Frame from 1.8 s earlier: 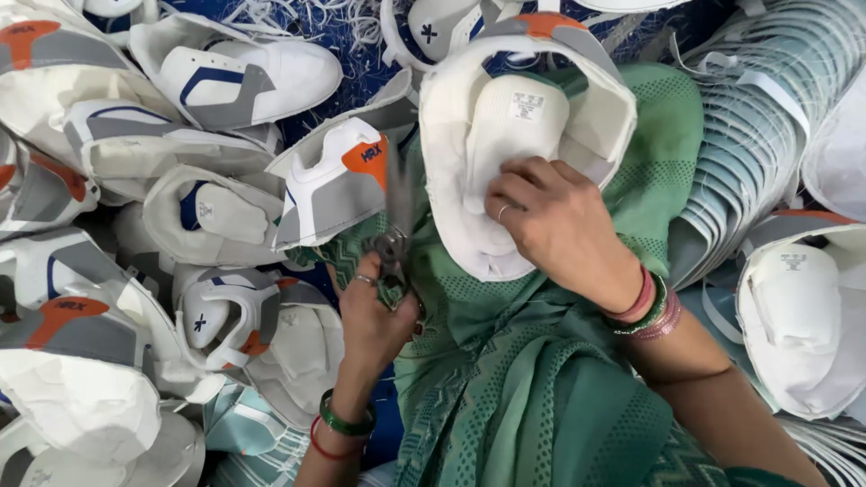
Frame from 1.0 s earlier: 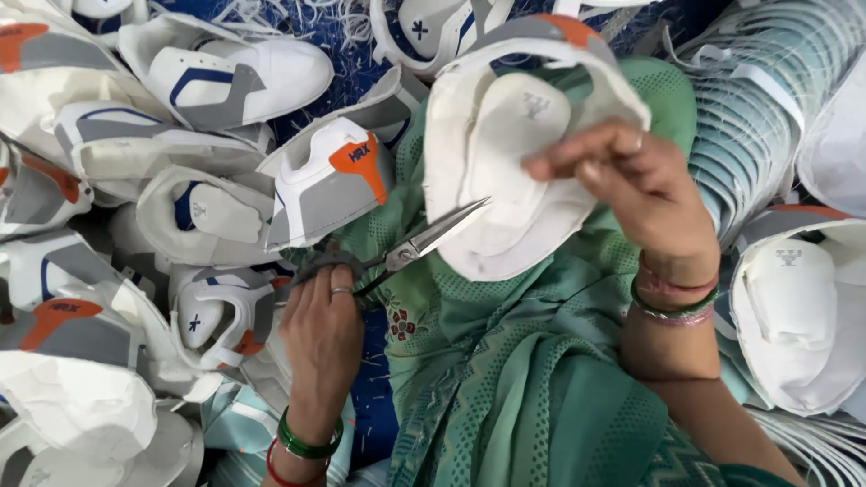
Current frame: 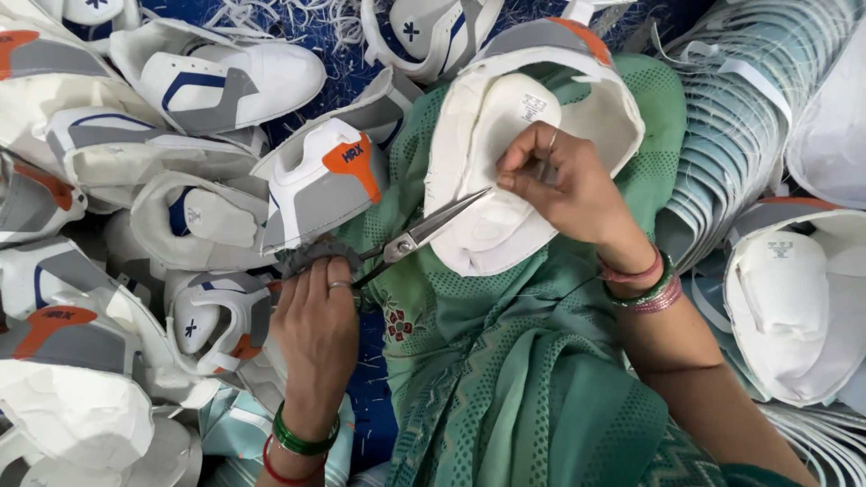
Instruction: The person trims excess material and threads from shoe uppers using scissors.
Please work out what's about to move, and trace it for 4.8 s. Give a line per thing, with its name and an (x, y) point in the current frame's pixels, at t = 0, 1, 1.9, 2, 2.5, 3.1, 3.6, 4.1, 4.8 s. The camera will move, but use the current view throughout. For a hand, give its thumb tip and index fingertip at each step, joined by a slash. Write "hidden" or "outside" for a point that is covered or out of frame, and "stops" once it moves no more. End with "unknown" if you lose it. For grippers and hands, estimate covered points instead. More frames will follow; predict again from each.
large metal scissors: (399, 248) (417, 259) (419, 262) (394, 241) (364, 178) (356, 196) (358, 210) (419, 266) (402, 265)
white, grey and orange shoe upper: (525, 143) (546, 142) (533, 148) (540, 150) (535, 175) (510, 157) (486, 168) (470, 162) (462, 163)
left hand: (337, 283)/(338, 267) (370, 310)/(364, 280) (352, 305)/(358, 286) (360, 298)/(348, 275) (456, 213)/(426, 202) (444, 217)/(417, 208) (446, 233)/(429, 217) (427, 315)/(419, 307) (418, 310)/(410, 304)
right hand: (503, 181)/(507, 170) (528, 194)/(520, 188) (513, 185)/(509, 182) (515, 185)/(511, 182) (532, 170)/(545, 119) (478, 187)/(450, 122) (503, 187)/(476, 177) (480, 163)/(474, 155) (473, 159)/(475, 164)

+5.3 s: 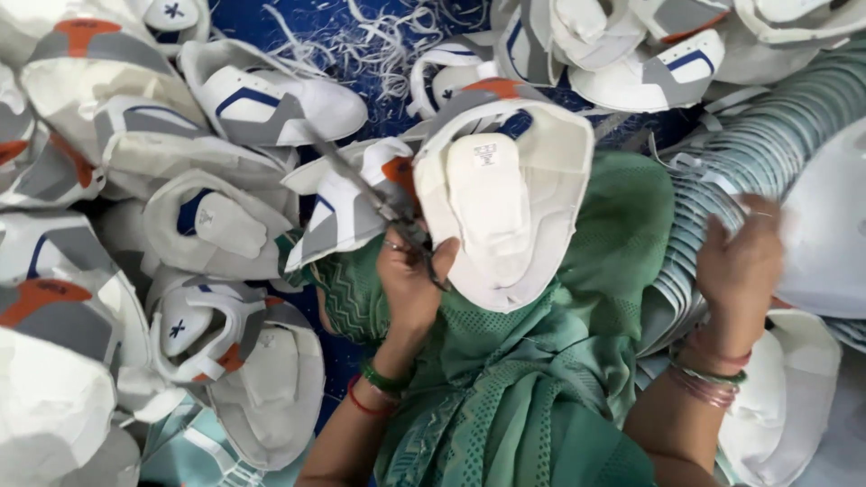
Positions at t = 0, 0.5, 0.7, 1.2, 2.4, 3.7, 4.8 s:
large metal scissors: (386, 206) (385, 210) (380, 204) (355, 195) (449, 301) (410, 244) (372, 265)
white, grey and orange shoe upper: (501, 192) (498, 189) (498, 187) (525, 184) (509, 168) (537, 149) (570, 162)
left hand: (456, 241)/(433, 230) (456, 244)/(435, 229) (455, 244)/(439, 227) (434, 244)/(407, 217) (407, 343)/(400, 306) (452, 289)/(441, 272) (409, 297)/(399, 290)
right hand: (717, 221)/(736, 206) (546, 221)/(545, 212) (698, 185)/(677, 192) (632, 182)/(588, 148) (605, 207)/(567, 166) (566, 237)/(532, 192) (589, 244)/(585, 201)

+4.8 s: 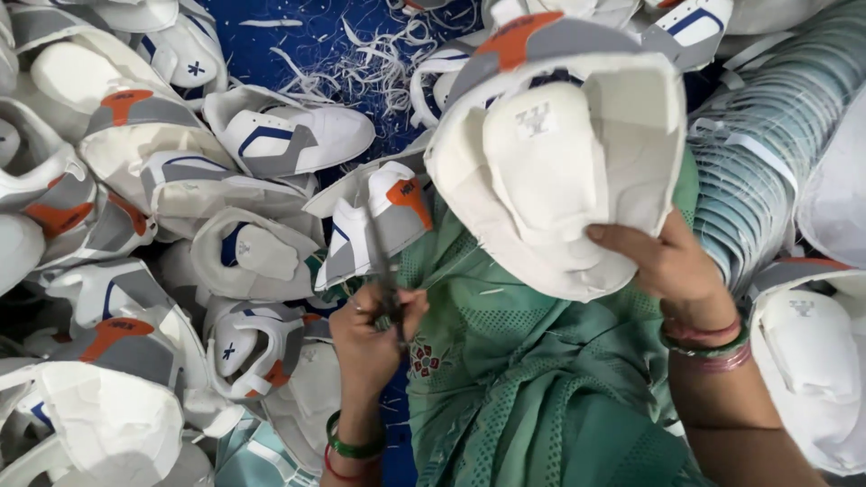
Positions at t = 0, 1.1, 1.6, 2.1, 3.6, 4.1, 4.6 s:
large metal scissors: (384, 277) (376, 299) (387, 288) (378, 290) (492, 299) (444, 307) (456, 307)
white, grey and orange shoe upper: (562, 156) (549, 145) (557, 132) (559, 131) (549, 146) (530, 132) (502, 183)
left hand: (422, 304)/(411, 298) (330, 322)/(324, 302) (324, 317)/(327, 280) (324, 314)/(324, 297) (504, 376)/(508, 312) (455, 370)/(453, 326) (444, 376)/(439, 332)
right hand: (592, 235)/(583, 192) (594, 229)/(582, 166) (590, 221)/(588, 147) (585, 217)/(579, 157) (591, 162)/(582, 131) (563, 185)/(563, 146) (566, 206)/(575, 196)

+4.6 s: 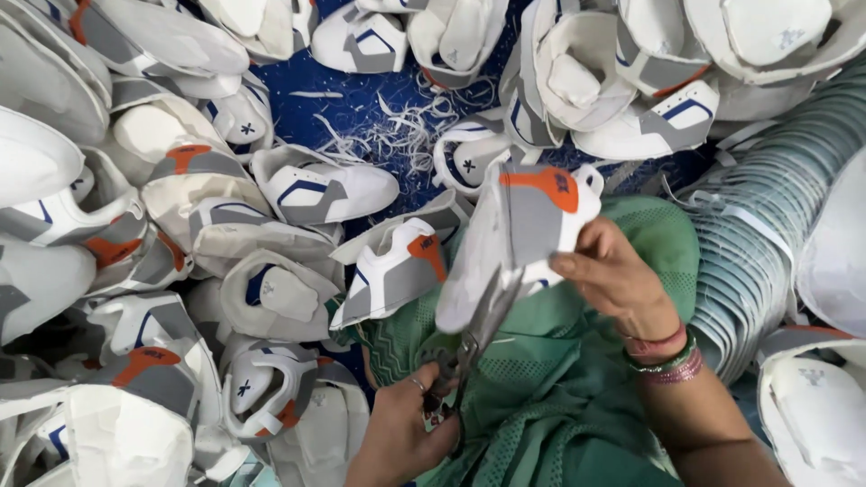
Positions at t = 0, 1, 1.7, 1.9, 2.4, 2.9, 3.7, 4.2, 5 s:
large metal scissors: (467, 352) (508, 369) (511, 357) (492, 365) (504, 345) (508, 343) (512, 333) (536, 343) (535, 338)
white, grey and orange shoe upper: (514, 241) (551, 233) (577, 207) (586, 205) (572, 232) (551, 221) (579, 200) (553, 213) (575, 190)
left hand: (451, 419)/(449, 375) (474, 437)/(476, 370) (476, 425)/(475, 388) (462, 439)/(472, 379) (473, 412)/(482, 388) (461, 410)/(469, 371) (472, 418)/(470, 373) (492, 421)/(497, 379) (493, 425)/(495, 365)
right hand: (570, 265)/(578, 256) (612, 305)/(604, 233) (609, 306)/(614, 287) (628, 303)/(622, 246) (654, 295)/(631, 215) (675, 276)/(651, 213) (682, 265)/(644, 211) (659, 301)/(614, 244) (626, 303)/(605, 238)

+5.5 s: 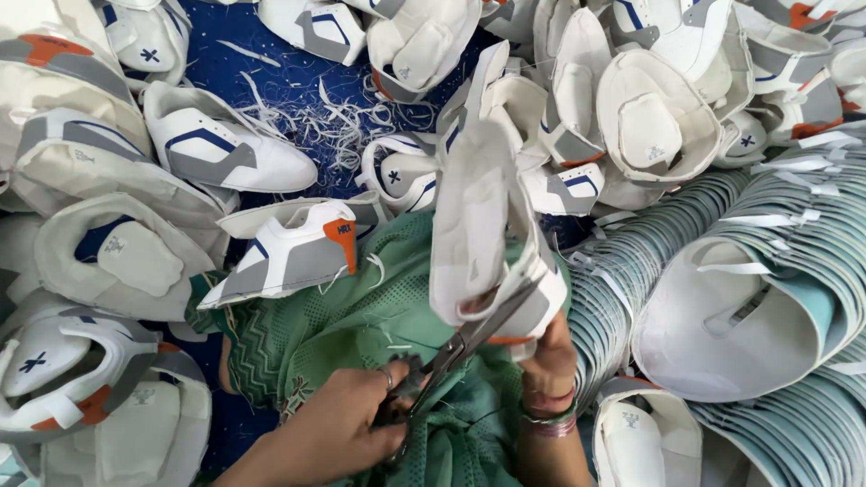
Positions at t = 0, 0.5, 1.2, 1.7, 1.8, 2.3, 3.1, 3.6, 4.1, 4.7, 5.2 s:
large metal scissors: (455, 348) (453, 338) (433, 324) (435, 334) (432, 327) (425, 313) (420, 322) (400, 303) (386, 293) (408, 329) (422, 335)
white, grey and orange shoe upper: (492, 241) (491, 238) (525, 237) (514, 234) (522, 233) (510, 236) (493, 248) (479, 249) (483, 243) (539, 268) (520, 276)
left hand: (400, 431)/(400, 399) (410, 431)/(409, 379) (397, 405)/(415, 373) (407, 411)/(425, 364) (399, 410)/(423, 370) (410, 394)/(422, 368) (408, 405)/(417, 379) (403, 388)/(412, 364) (395, 376)/(401, 353) (364, 370)/(360, 326) (384, 386)/(408, 333)
right hand: (545, 351)/(512, 271) (529, 324)/(526, 271) (481, 324)/(484, 302) (487, 335)/(487, 307) (483, 331)/(484, 304) (469, 330)/(470, 312) (478, 357)/(475, 337) (482, 359)/(473, 342) (481, 352)/(473, 332) (531, 307)/(536, 272) (538, 311)/(530, 275)

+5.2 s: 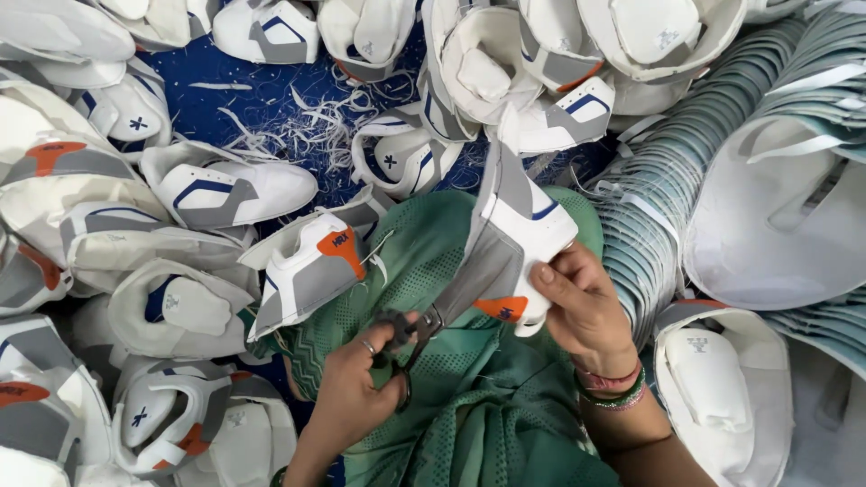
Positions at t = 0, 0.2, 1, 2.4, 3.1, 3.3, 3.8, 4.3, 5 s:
large metal scissors: (429, 322) (416, 316) (398, 310) (435, 303) (436, 306) (432, 304) (366, 283) (328, 267) (431, 316)
white, grey and orange shoe upper: (514, 237) (518, 243) (534, 227) (505, 243) (524, 227) (523, 229) (487, 238) (515, 214) (512, 206)
left hand: (404, 380)/(413, 324) (380, 362)/(366, 318) (364, 351)/(349, 320) (435, 366)/(425, 333) (416, 364)/(394, 327) (414, 365)/(399, 335) (426, 335)/(398, 301) (403, 316)/(384, 301) (420, 379)/(423, 348)
right hand: (541, 270)/(526, 232) (546, 264)/(533, 223) (546, 272)/(540, 236) (521, 284)/(517, 249) (521, 283)/(525, 246) (516, 284)/(522, 249) (540, 277)/(522, 243) (578, 238)/(561, 211) (574, 248)/(555, 205)

